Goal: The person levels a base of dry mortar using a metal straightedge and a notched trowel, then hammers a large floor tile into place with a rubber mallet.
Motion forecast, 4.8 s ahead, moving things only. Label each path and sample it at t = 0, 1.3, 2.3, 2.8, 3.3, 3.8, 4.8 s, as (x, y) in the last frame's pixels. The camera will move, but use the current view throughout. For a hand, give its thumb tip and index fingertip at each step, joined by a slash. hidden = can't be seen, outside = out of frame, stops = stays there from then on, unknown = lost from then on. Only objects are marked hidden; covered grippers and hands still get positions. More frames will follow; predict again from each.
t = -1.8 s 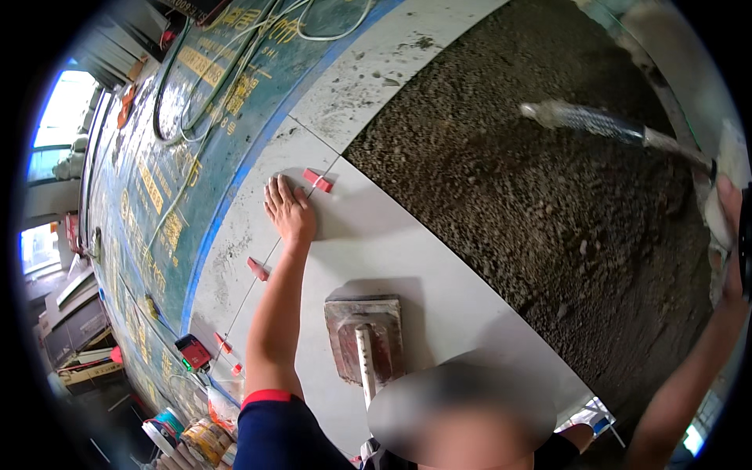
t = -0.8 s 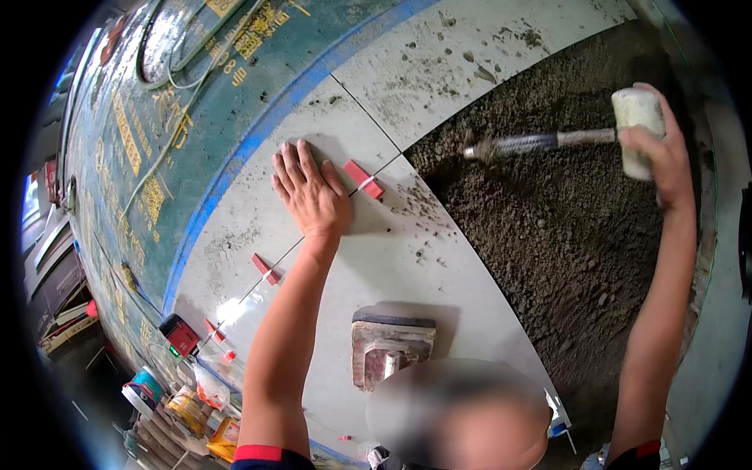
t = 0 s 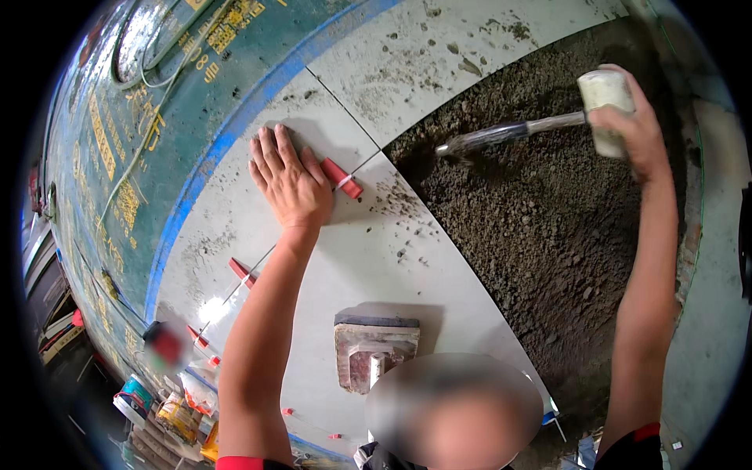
white-headed rubber mallet: (569, 120) (509, 143) (571, 188) (593, 180) (526, 194) (552, 165) (522, 156)
left hand: (306, 150)/(279, 126) (313, 145)/(286, 118) (299, 148)/(274, 123) (310, 142)/(285, 115) (309, 143)/(285, 117) (304, 149)/(279, 122) (317, 139)/(290, 111)
right hand: (576, 118)/(578, 75) (543, 130)/(549, 84) (595, 193)/(604, 129) (604, 191)/(620, 144) (554, 192)/(569, 152) (574, 172)/(587, 130) (544, 151)/(561, 110)

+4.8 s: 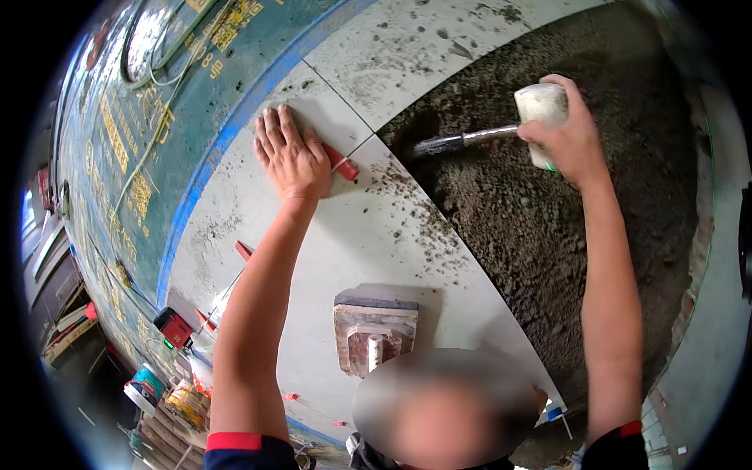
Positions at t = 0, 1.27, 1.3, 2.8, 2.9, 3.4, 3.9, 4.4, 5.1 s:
white-headed rubber mallet: (505, 132) (600, 366) (597, 367) (505, 156) (491, 164) (456, 181) (454, 183) (449, 180) (469, 192)
left hand: (306, 129)/(279, 105) (550, 361)/(588, 339) (545, 359)/(571, 340) (301, 164)/(271, 142) (306, 160)/(273, 138) (315, 157)/(272, 135) unknown
right hand: (526, 124)/(544, 82) (610, 377)/(635, 352) (609, 378)/(634, 349) (498, 177)/(490, 200) (485, 182)/(483, 207) (460, 192)/(466, 216) (457, 191)/(466, 219) (454, 187)/(462, 216) (473, 207)/(477, 238)

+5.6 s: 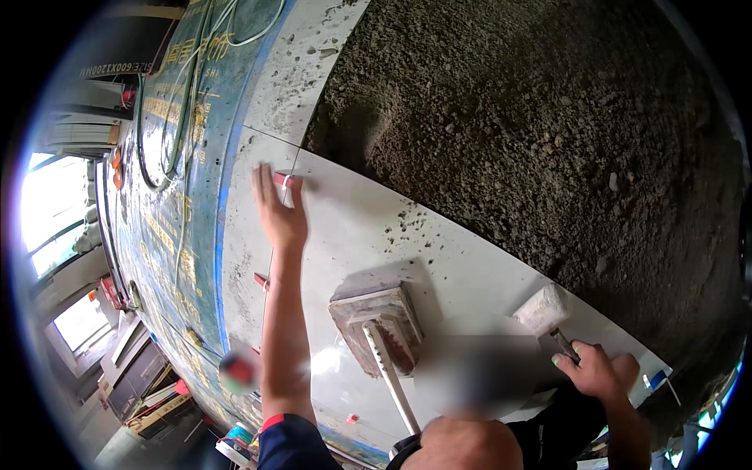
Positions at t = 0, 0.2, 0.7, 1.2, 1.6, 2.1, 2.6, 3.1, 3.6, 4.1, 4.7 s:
white-headed rubber mallet: (555, 331) (545, 332) (527, 324) (523, 325) (531, 320) (528, 305) (529, 300) (504, 275) (542, 296) (617, 396) (574, 431)
left hand: (285, 182)/(261, 169) (348, 171)/(303, 155) (438, 197)/(377, 191) (445, 217)/(388, 203) (509, 212)/(455, 171) (482, 184)/(418, 152) (465, 327)/(470, 300) (523, 303)/(531, 283) (552, 319)/(552, 305) (632, 420)/(626, 419) (591, 411)/(609, 403)
right hand: (557, 358)/(572, 360) (548, 359)/(566, 360) (536, 339)/(548, 335) (534, 336)/(540, 329) (539, 332)/(545, 324) (531, 320)/(539, 313) (553, 336)/(568, 322) (594, 461)/(594, 458) outside/(620, 468) (570, 460)/(572, 441) (560, 455)/(570, 443)

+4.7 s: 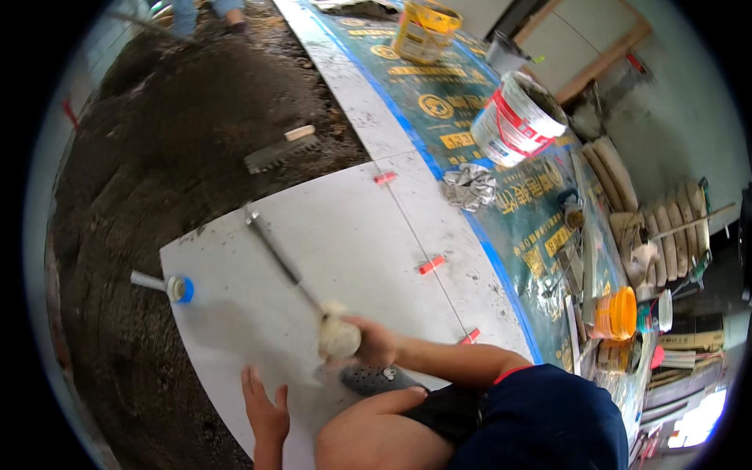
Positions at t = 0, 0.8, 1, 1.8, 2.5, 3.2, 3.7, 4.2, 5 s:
white-headed rubber mallet: (317, 309) (519, 264) (521, 258) stops
blue-based height gauge with ruler: (176, 288) (176, 288) (176, 288) (181, 295) (195, 439) outside outside outside outside
crumpled gray rag: (469, 187) (469, 187) (469, 187) (434, 197) (231, 211) (229, 374) (316, 444) (228, 192) (242, 261)
left hand: (288, 393)/(260, 369) (232, 349)/(207, 338) (229, 350)/(207, 341) (214, 317)/(202, 305) (239, 458)/(220, 444) outside outside outside outside
right hand: (348, 316)/(326, 325) (530, 270)/(529, 280) (522, 245)/(548, 242) (455, 211)/(456, 192) (250, 212)/(229, 205) (254, 377)/(236, 381) (344, 422)/(323, 440) (246, 206)/(234, 200) (265, 264)/(245, 259)

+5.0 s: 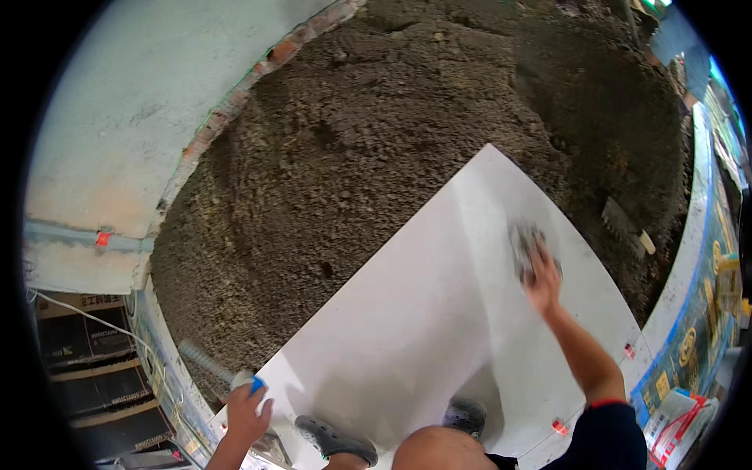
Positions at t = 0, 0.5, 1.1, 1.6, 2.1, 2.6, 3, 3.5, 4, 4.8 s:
blue-based height gauge with ruler: (244, 383) (428, 279) (480, 203) (489, 203) (474, 186) (483, 186) (483, 186) (483, 186) (483, 186) (502, 185)
crumpled gray rag: (529, 249) (615, 359) (609, 422) stops
left hand: (271, 404)/(266, 392) (442, 317)/(448, 302) (482, 246)/(489, 225) (442, 275)/(448, 241) (470, 179)/(459, 170) (428, 271)/(434, 233) (437, 269)/(449, 223) (428, 266)/(452, 222) (445, 260)/(475, 216) (450, 237)/(496, 184)
right hand: (531, 270)/(530, 248) (610, 374)/(615, 361) (557, 387)/(575, 373) (488, 376)/(535, 362) (455, 372)/(490, 364) (392, 441)/(423, 444) (399, 440)/(428, 442) (402, 438)/(431, 441) (347, 432)/(362, 423) (319, 434)/(352, 438)

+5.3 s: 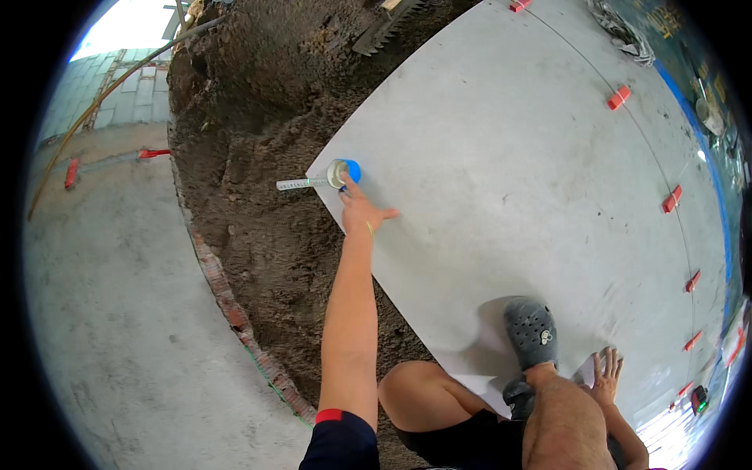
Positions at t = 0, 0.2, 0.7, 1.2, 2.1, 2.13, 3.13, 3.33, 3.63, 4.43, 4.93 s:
blue-based height gauge with ruler: (341, 174) (320, 170) (333, 158) stops
notched trowel with wooden handle: (387, 23) (387, 23) (387, 23) (387, 23) (397, 22) (395, 15) (324, 35) (322, 41) (320, 51) (314, 84) (317, 63)
left hand: (391, 214)/(337, 175) (367, 203)/(317, 170) (405, 226)/(375, 219) (419, 229)/(387, 221) (422, 271)/(415, 261) (418, 274)/(410, 265) (534, 455)/(533, 460) (574, 432)/(573, 436) (602, 420)/(602, 425) (527, 427)/(530, 434) (531, 411)/(532, 418)
right hand: (579, 387)/(595, 353) (572, 370)/(588, 336) (564, 190)/(601, 166) (546, 159)/(559, 121) (420, 13)/(416, 3) (421, 11)/(412, 3) (303, 50)/(314, 50) (296, 38)/(308, 35) (309, 57)/(307, 53) (327, 66)/(333, 61) (299, 75)/(306, 71)

